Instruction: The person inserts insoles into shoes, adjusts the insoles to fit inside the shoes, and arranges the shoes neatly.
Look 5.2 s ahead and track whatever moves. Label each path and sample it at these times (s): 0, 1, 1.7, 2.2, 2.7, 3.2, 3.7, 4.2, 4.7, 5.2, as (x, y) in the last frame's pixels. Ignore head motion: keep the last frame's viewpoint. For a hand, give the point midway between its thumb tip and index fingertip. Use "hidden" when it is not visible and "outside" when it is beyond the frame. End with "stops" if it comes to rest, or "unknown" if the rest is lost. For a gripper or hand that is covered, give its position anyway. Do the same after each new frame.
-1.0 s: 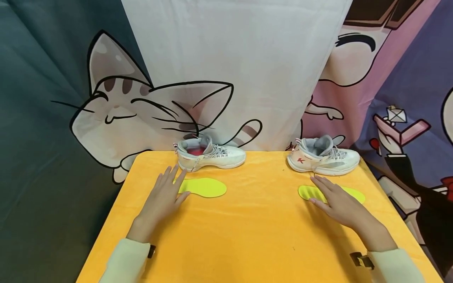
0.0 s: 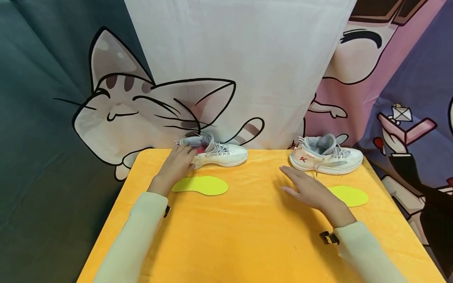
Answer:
white sneaker: (212, 154) (213, 154) (220, 160) (234, 168) (244, 173) (247, 182) (246, 185) (246, 185) (250, 186) (253, 189)
left hand: (194, 160) (195, 155) (203, 162) (221, 176) (234, 184) (240, 192) (225, 163) (230, 173) (238, 184) (245, 192)
right hand: (281, 179) (269, 177) (257, 172) (246, 171) (249, 175) (253, 181) (261, 188) (247, 196) (255, 193) (262, 188)

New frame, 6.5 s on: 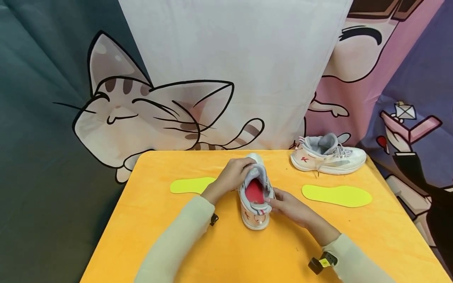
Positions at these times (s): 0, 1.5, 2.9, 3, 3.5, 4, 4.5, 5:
left hand: (255, 166) (262, 167) (256, 168) (255, 167) (257, 164) (247, 164) (243, 179) (244, 180)
right hand: (264, 194) (264, 197) (265, 199) (264, 199) (265, 198) (269, 190) (262, 182) (262, 182)

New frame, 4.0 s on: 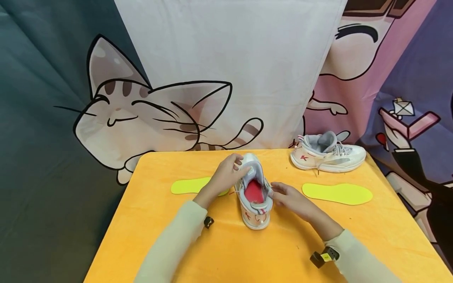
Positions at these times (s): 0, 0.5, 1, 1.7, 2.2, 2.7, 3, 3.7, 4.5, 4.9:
left hand: (246, 164) (243, 179) (243, 179) (241, 180) (242, 181) (231, 176) (216, 174) (199, 178) (200, 182) (198, 181)
right hand: (269, 189) (262, 181) (261, 181) (263, 182) (263, 181) (265, 182) (272, 180) (292, 184) (307, 190) (305, 190)

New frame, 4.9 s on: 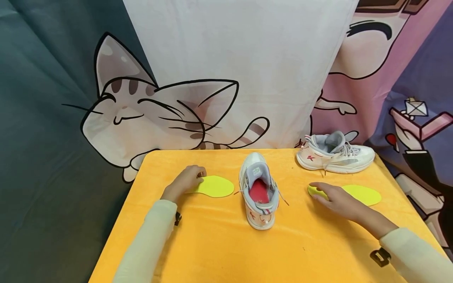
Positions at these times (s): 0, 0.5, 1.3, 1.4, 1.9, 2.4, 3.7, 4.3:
yellow insole: (207, 186) (206, 180) (228, 174) (231, 174) (245, 170) (251, 165) (266, 184) (274, 179)
left hand: (203, 180) (200, 175) (216, 169) (219, 169) (232, 169) (240, 168) (245, 151) (247, 153)
right hand: (312, 191) (308, 186) (285, 178) (280, 178) (259, 180) (256, 185) (276, 198) (268, 168)

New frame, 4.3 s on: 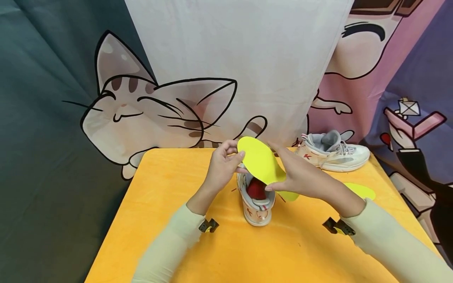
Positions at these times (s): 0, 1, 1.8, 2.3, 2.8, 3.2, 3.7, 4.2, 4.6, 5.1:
yellow insole: (268, 168) (278, 164) (289, 174) (293, 177) (297, 182) (297, 183) (294, 185) (290, 184) (279, 186) (272, 187)
left hand: (245, 150) (242, 153) (247, 179) (246, 185) (247, 187) (237, 178) (241, 182) (241, 183) (240, 183) (232, 169)
right hand: (265, 165) (274, 162) (285, 174) (291, 177) (295, 180) (294, 185) (291, 188) (287, 188) (278, 189) (274, 190)

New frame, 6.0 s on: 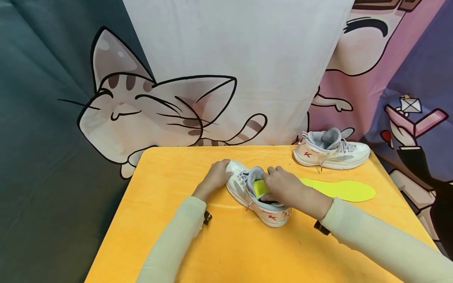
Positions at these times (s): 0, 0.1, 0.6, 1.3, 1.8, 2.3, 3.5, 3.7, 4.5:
yellow insole: (266, 189) (267, 189) (279, 189) (271, 188) (266, 190) (261, 191) stops
right hand: (264, 191) (264, 191) (286, 197) (283, 193) (279, 198) (271, 198) stops

